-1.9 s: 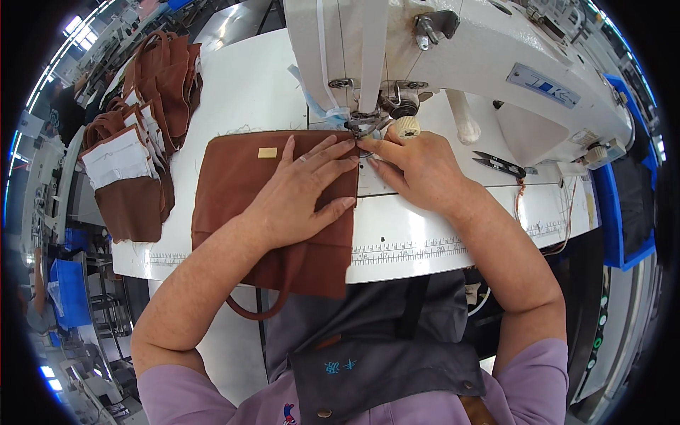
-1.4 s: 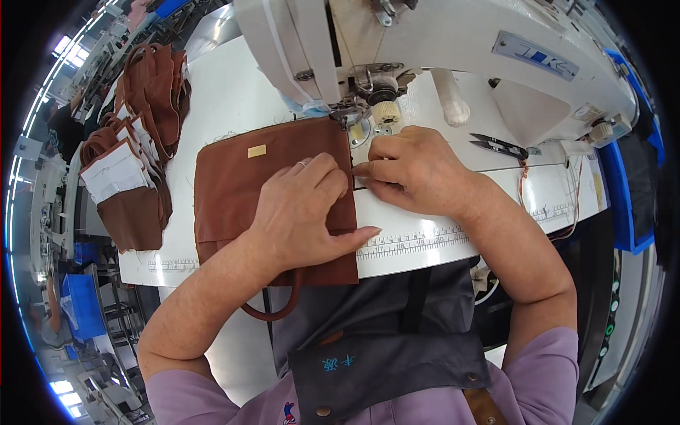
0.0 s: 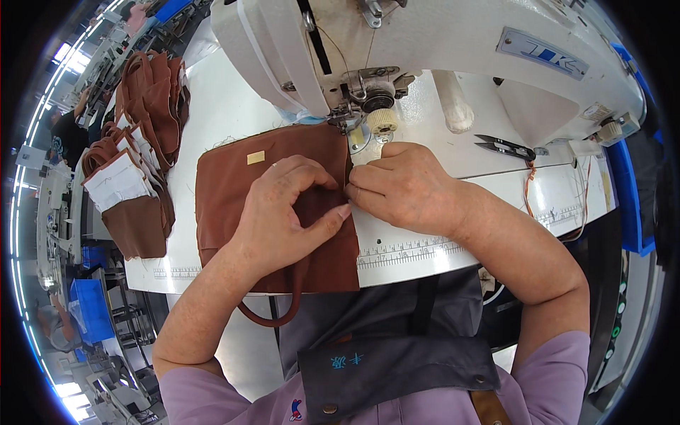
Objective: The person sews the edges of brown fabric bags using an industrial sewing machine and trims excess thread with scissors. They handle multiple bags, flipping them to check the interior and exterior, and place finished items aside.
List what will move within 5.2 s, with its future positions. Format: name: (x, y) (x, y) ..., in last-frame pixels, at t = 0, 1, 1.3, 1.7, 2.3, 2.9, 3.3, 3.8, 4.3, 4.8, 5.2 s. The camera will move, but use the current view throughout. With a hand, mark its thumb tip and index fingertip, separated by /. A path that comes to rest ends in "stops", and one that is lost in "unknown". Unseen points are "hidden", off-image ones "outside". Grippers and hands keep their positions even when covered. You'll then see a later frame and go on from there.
brown fabric bag with gold tag and white-backed lining: (276, 209) (276, 188) (273, 167) (274, 171) (260, 134) (261, 206) (253, 253) (203, 267) (228, 264) (267, 248) (273, 245)
left hand: (335, 211)/(326, 189) (340, 187)/(347, 166) (337, 167)/(343, 145) (331, 197)/(340, 166) (320, 147)/(328, 125) (307, 295)/(309, 210) (177, 307)/(175, 309) (101, 287)/(95, 270) (136, 259)/(132, 247) (176, 223)/(176, 217) (187, 211)/(186, 205)
right hand: (368, 205)/(371, 198) (375, 186)/(371, 173) (373, 175)/(367, 158) (374, 178)/(368, 170) (376, 173)/(364, 153) (380, 153)/(375, 142) (376, 152)/(372, 144) (372, 169)/(364, 158) (342, 199)/(330, 189) (368, 199)/(367, 198) (376, 193)/(369, 190)

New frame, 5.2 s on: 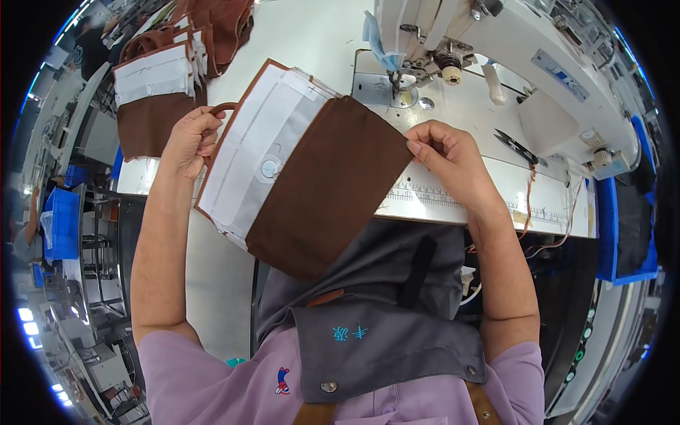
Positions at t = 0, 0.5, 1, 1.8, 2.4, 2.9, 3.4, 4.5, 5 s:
brown fabric bag with gold tag and white-backed lining: (300, 170) (293, 166) (294, 168) (319, 176) (316, 177) (310, 174) (313, 176) stops
left hand: (218, 121)/(220, 115) (213, 117)/(217, 111) (215, 115)/(219, 108) (234, 113)/(236, 102) (232, 116)/(234, 104) (225, 118)/(230, 105) (233, 117)/(234, 106) (238, 122)/(240, 112) (240, 120)/(242, 111)
right hand: (410, 147)/(404, 144) (413, 151)/(404, 140) (411, 156)/(401, 143) (396, 154)/(387, 151) (404, 165)/(385, 150) (401, 164)/(394, 161) (400, 157)/(391, 154) (391, 153)/(394, 162) (391, 152)/(392, 159)

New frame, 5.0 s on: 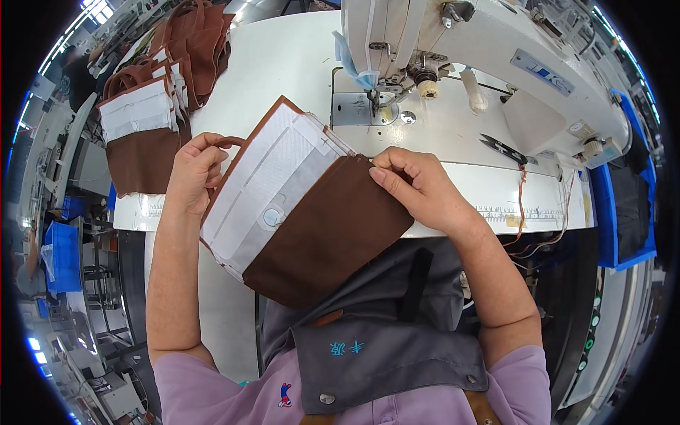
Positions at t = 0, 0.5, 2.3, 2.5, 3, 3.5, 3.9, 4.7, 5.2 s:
brown fabric bag with gold tag and white-backed lining: (300, 207) (201, 197) (316, 205) (330, 199) (303, 199) (331, 184) (358, 184) (350, 173) (340, 188)
left hand: (224, 151)/(226, 142) (128, 148)/(127, 123) (286, 206)/(294, 180) (306, 194)/(311, 174) (283, 187)/(303, 164) (297, 121)/(312, 96) (331, 97)/(347, 71) (297, 84)/(340, 50) (317, 165)/(344, 133)
right hand: (374, 171)/(377, 178) (390, 167)/(393, 170) (390, 235)/(365, 270) (370, 283)/(368, 246) (319, 272)/(308, 171) (299, 188)/(290, 149) (310, 195)/(301, 170) (282, 175)/(305, 118) (316, 175)/(310, 142)

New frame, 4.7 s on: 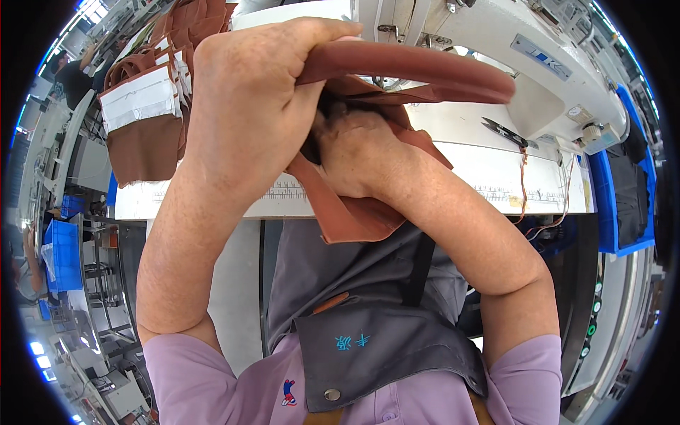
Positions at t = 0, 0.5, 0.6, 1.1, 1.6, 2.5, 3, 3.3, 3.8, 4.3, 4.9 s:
brown fabric bag with gold tag and white-backed lining: (361, 149) (351, 164) (331, 152) (300, 168) (273, 184) (205, 314) stops
brown fabric bag with handle and white-backed lining: (142, 121) (142, 121) (142, 121) (142, 121) (142, 121) (142, 121) (142, 121) (142, 121) (158, 119) (148, 132) (79, 195)
left hand: (312, 60)/(354, 30) (330, 139)/(357, 107) (308, 177)/(321, 144) (259, 255)/(294, 189) (296, 261)/(294, 254) (233, 324)/(209, 313) (178, 279)/(156, 273) (146, 113)/(130, 105) (163, 63)/(154, 72) (114, 91)/(130, 93) (27, 167)/(40, 175)
right hand: (291, 155)/(312, 101) (324, 155)/(317, 124) (306, 198)/(300, 154) (368, 211)/(363, 153) (374, 216)/(359, 153) (391, 183)/(374, 151) (387, 195)/(372, 162) (382, 201)/(371, 163) (384, 201)/(373, 165) (219, 131)/(197, 116) (205, 133)/(194, 107)

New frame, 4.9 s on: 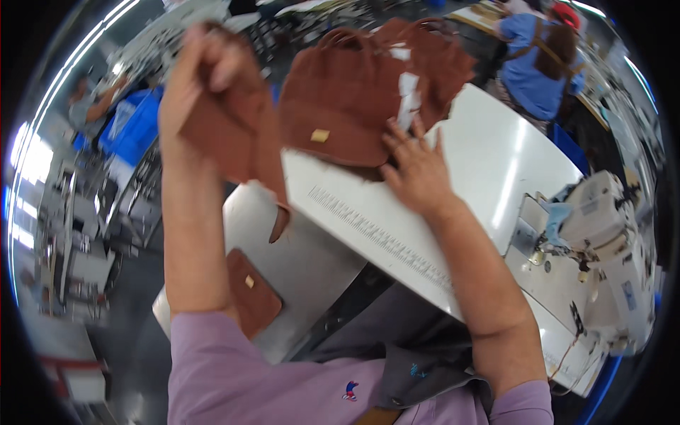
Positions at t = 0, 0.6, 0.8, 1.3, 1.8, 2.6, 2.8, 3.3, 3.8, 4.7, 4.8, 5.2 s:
brown fabric bag with gold tag and white-backed lining: (249, 295) (249, 295) (249, 295) (234, 288) (329, 379) (388, 355) (394, 348) (391, 345) (382, 327) (369, 324) (381, 334) (372, 323)
brown fabric bag with handle and white-backed lining: (236, 122) (443, 234) (430, 236) stops
left hand: (203, 31)/(219, 61) (500, 285)/(496, 259) (386, 314)/(380, 297) (246, 293)/(249, 299) (204, 326)/(233, 309) (286, 297)/(320, 289) (297, 285)/(329, 280) (299, 282)/(330, 275) (293, 275)/(321, 269) (281, 262)/(308, 258) unknown
right hand: (388, 167)/(391, 135) (541, 187)/(505, 178) (540, 182)/(509, 174) (552, 202)/(541, 177) (448, 390)/(440, 351) (481, 350)/(473, 343) (483, 348)/(475, 342) (479, 351)/(478, 335) (453, 336)/(440, 341) (449, 344)/(435, 340) (446, 346)/(435, 342) (443, 348)/(440, 345)

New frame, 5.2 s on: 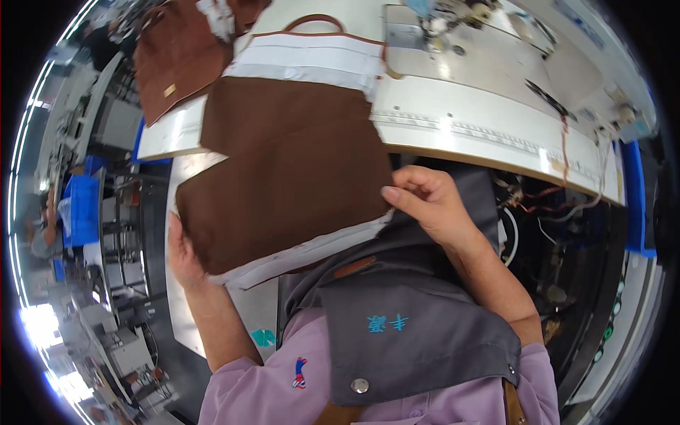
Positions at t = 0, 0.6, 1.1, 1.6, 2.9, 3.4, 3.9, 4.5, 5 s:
brown fabric bag with gold tag and white-backed lining: (287, 204) (292, 186) (345, 195) (398, 203) (404, 196) (409, 197) (412, 198) (411, 193) (405, 190)
left hand: (168, 216)/(195, 190) (195, 219)/(211, 180) (293, 211)/(294, 212) (367, 178)/(382, 176) (373, 179)/(376, 179) (385, 173)/(382, 178) (375, 175)/(377, 179) (375, 182)/(386, 172) (363, 185)/(371, 180)
right hand: (386, 193)/(384, 192) (409, 172)/(404, 172) (409, 205)/(415, 148) (402, 151)/(408, 147) (401, 168)/(402, 157) (404, 163)/(403, 158) (401, 169)/(402, 169) (414, 153)/(411, 156) (423, 140)/(418, 143)

